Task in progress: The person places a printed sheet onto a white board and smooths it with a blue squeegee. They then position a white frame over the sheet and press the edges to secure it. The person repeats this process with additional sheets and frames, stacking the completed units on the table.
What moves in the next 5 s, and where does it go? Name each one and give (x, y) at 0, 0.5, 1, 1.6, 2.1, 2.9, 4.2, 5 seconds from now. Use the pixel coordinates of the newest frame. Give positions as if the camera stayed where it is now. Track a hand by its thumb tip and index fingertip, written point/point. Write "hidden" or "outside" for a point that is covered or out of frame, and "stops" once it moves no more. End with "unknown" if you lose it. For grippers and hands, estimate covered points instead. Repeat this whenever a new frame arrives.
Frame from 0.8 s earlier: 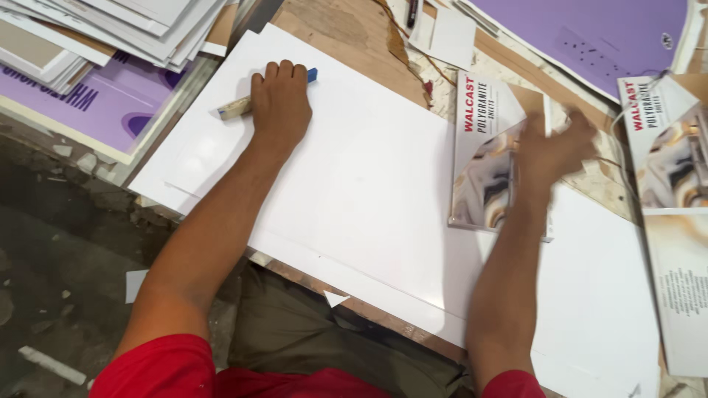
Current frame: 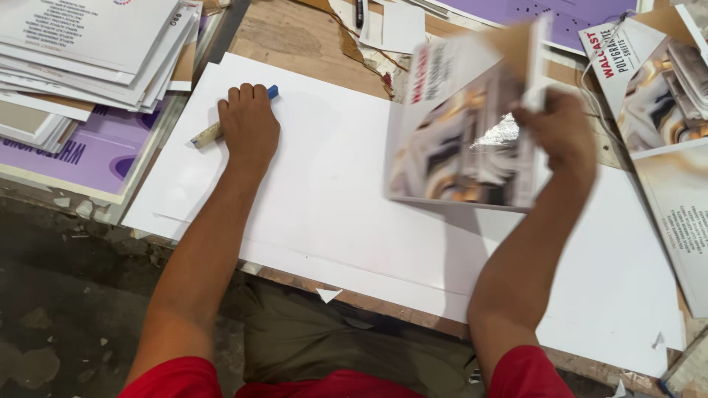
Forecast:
Walcast printed folding cover with grey board lining: (470, 124) (534, 159) (427, 161) (409, 159) (380, 179) (373, 170) (374, 173) (355, 165)
blue-tipped hand tool with taped handle: (234, 117) (231, 113) (233, 112) (218, 98) (251, 112) (387, 151) (438, 177) (512, 199)
left hand: (260, 104)/(261, 100) (256, 104)/(260, 99) (259, 104)/(261, 93) (242, 74)/(234, 67) (270, 101)/(266, 88) (400, 138)/(400, 134) (445, 164)/(444, 162) (531, 198)/(528, 198)
right hand: (512, 107)/(523, 108) (461, 108)/(471, 110) (417, 137)/(433, 82) (375, 147)/(419, 106) (385, 179)/(424, 117) (428, 189)/(477, 142) (491, 195)/(528, 149) (539, 208)/(541, 205)

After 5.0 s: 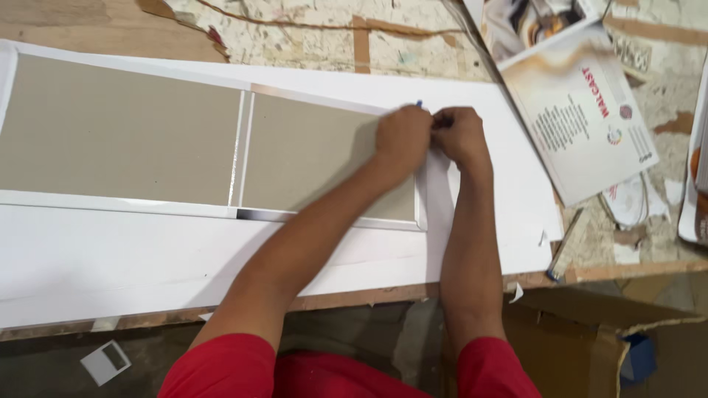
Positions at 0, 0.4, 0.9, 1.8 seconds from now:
Walcast printed folding cover with grey board lining: (227, 149) (241, 148) (238, 150) (251, 139)
blue-tipped hand tool with taped handle: (403, 130) (398, 115) (396, 109) (409, 119)
left hand: (419, 125)/(418, 125) (424, 119)/(428, 122) (424, 103)/(427, 94) (437, 128)/(438, 128)
right hand: (429, 132)/(431, 128) (430, 153)/(461, 141) (424, 162)/(447, 156) (421, 214)/(433, 212)

